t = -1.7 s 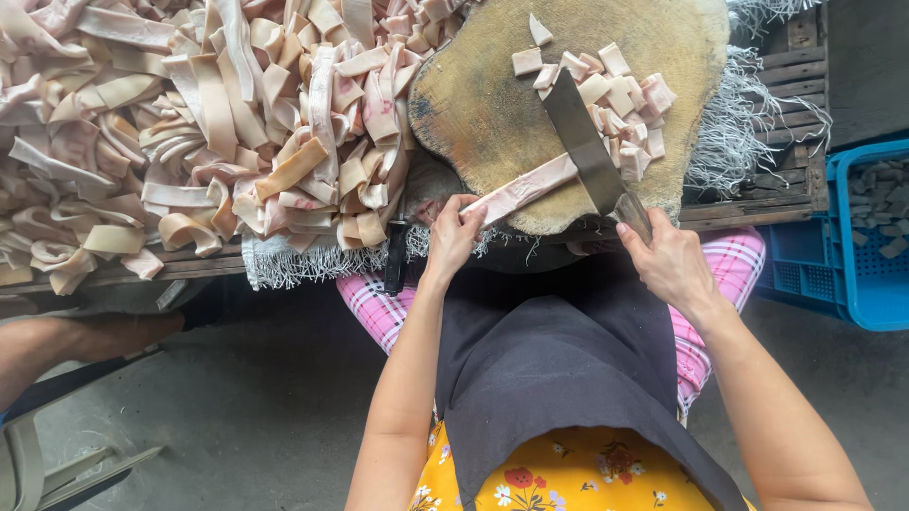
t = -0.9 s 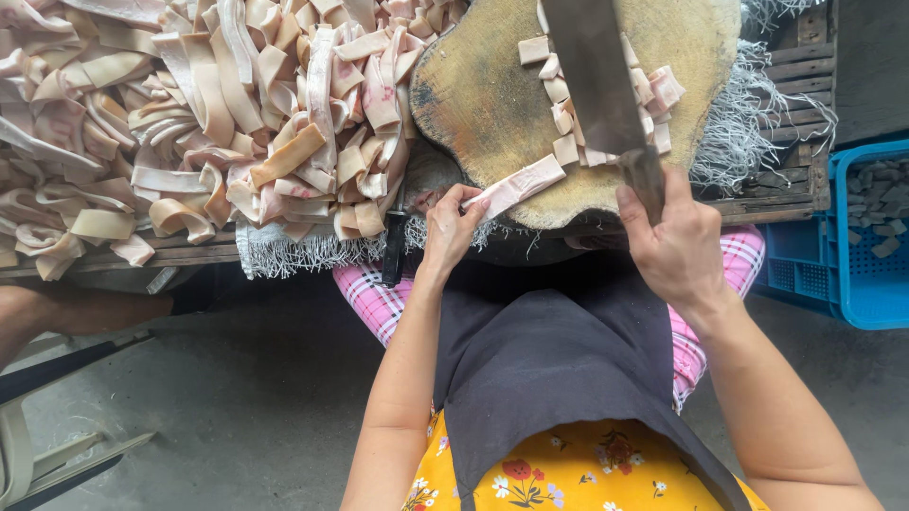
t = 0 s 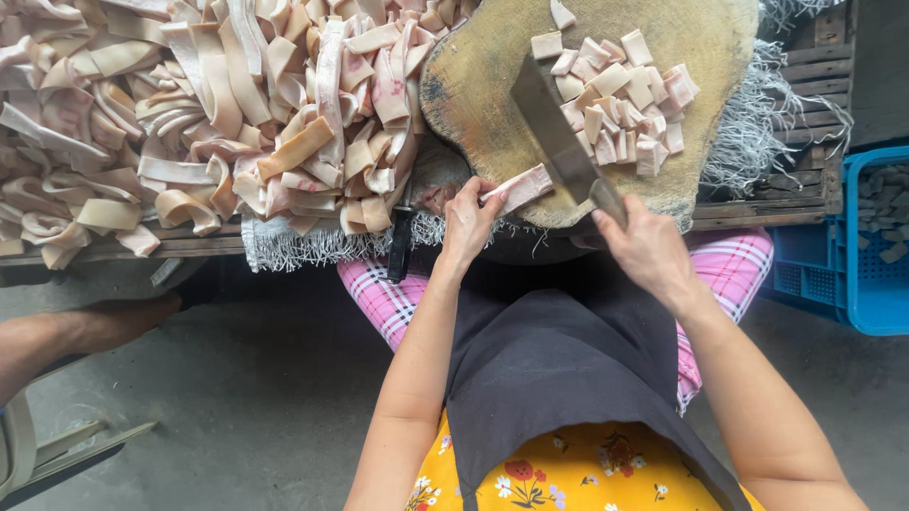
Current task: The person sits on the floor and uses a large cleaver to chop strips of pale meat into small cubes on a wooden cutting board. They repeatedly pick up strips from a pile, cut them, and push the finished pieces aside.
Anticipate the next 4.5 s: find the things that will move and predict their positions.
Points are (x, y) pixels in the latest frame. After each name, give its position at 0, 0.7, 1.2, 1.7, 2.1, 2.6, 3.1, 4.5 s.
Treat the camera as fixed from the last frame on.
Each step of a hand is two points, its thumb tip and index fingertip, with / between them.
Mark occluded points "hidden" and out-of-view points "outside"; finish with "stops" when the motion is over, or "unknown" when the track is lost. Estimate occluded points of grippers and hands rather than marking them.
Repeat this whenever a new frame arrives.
large steel cleaver: (558, 139) (563, 120) (545, 141) (528, 149) (572, 116) (568, 124) (571, 159) (563, 134)
tan meat strip: (295, 148) (295, 148) (295, 148) (295, 148) (295, 148) (291, 158) (304, 124) (523, 182)
heap of chopped meat cubes: (625, 102) (625, 102) (625, 102) (625, 102) (625, 102) (596, 103) (619, 93) (619, 93)
left hand: (502, 194)/(494, 189) (512, 183)/(510, 172) (516, 178)/(511, 175) (518, 179)/(514, 170) (511, 170)/(500, 138) (301, 179)/(268, 143) (300, 137)/(296, 129) (488, 196)/(483, 195)
right hand: (596, 216)/(618, 205) (598, 211)/(616, 191) (585, 221)/(605, 211) (571, 231)/(596, 223) (612, 230)/(627, 219) (616, 188)/(638, 176) (610, 242)/(631, 226) (601, 211)/(621, 208)

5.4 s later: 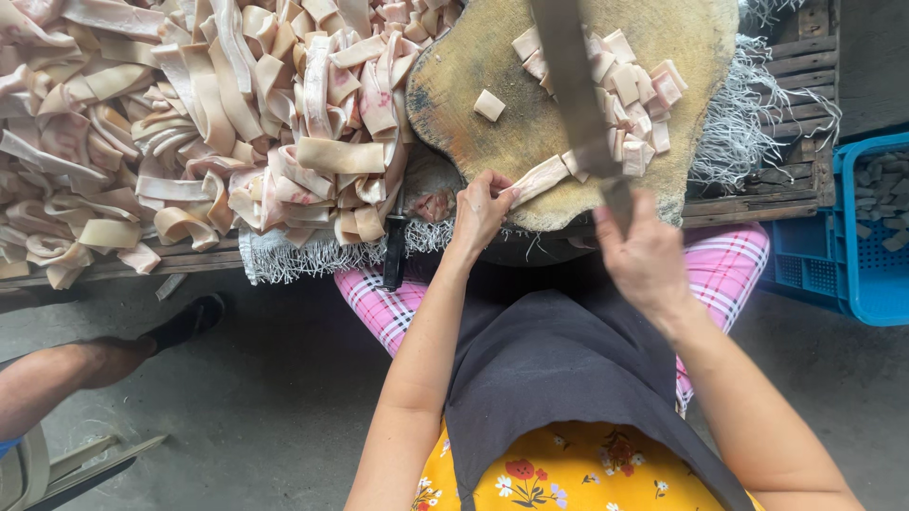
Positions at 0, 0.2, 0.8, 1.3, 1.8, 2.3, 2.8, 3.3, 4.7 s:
large steel cleaver: (578, 99) (558, 145) (564, 153) (548, 159) (505, 196) (601, 101) (587, 135) (584, 130) (595, 84)
wide cream and white meat strip: (341, 156) (341, 156) (341, 156) (341, 156) (341, 156) (352, 159) (533, 137) (538, 155) (515, 187)
left hand: (516, 189)/(507, 187) (515, 190)/(508, 186) (520, 184)/(516, 180) (518, 186)/(512, 175) (354, 179)/(335, 150) (343, 170)/(325, 147) (482, 181)/(510, 157) (513, 176)/(498, 167) (483, 196)/(478, 186)
right hand: (602, 211)/(619, 203) (598, 224)/(616, 221) (607, 240)/(625, 224) (598, 238)/(614, 228) (563, 258)/(581, 243) (637, 208)/(657, 194) (620, 220)/(644, 213) (609, 222)/(627, 218) (633, 215)/(656, 197)

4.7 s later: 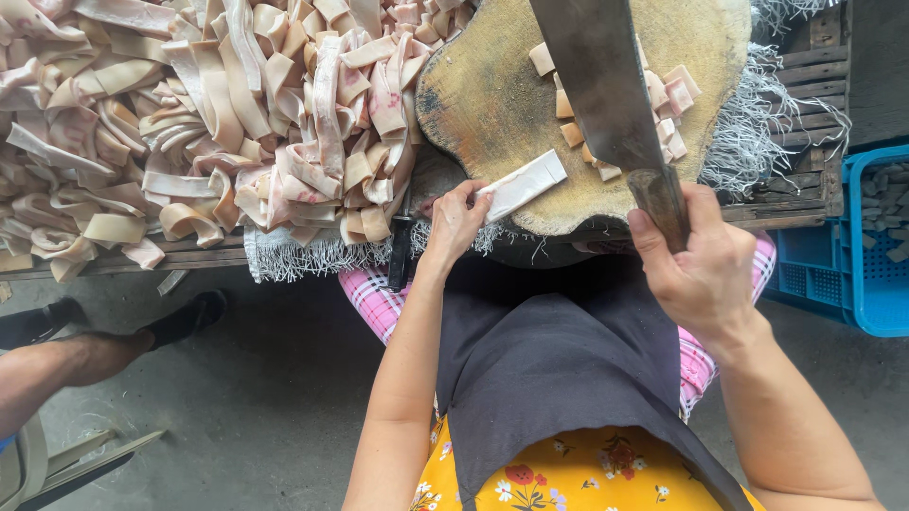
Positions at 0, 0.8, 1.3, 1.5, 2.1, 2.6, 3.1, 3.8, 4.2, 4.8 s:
large steel cleaver: (604, 85) (557, 114) (610, 88) (551, 151) (543, 143) (585, 102) (534, 145) (564, 215) (613, 76) (605, 151)
wide cream and white meat strip: (521, 186) (543, 172) (534, 180) (531, 187) (536, 178) (539, 170) (533, 172) hidden hidden hidden
long whitish-pink meat strip: (328, 99) (328, 99) (328, 99) (328, 99) (328, 99) (328, 99) (328, 99) (320, 111) (321, 103) (530, 163)
heap of chopped meat cubes: (646, 108) (646, 108) (646, 108) (646, 108) (646, 108) (646, 108) (646, 108) (646, 108) (609, 96) (628, 88)
left hand: (489, 195)/(483, 186) (505, 184)/(498, 178) (515, 182)/(509, 175) (515, 180)/(508, 175) (521, 178)/(515, 174) (534, 187)/(529, 157) (527, 180)/(518, 160) (330, 166)/(300, 150) (347, 143)/(324, 134) (487, 189)/(493, 190)
right hand: (638, 215)/(662, 197) (596, 216)/(618, 203) (615, 208)/(633, 204) (585, 233)/(607, 226) (583, 229)/(606, 223) (616, 210)/(632, 201) (576, 232)/(599, 223) (633, 276)/(649, 254) (637, 187)/(652, 182) (628, 240)/(651, 238)

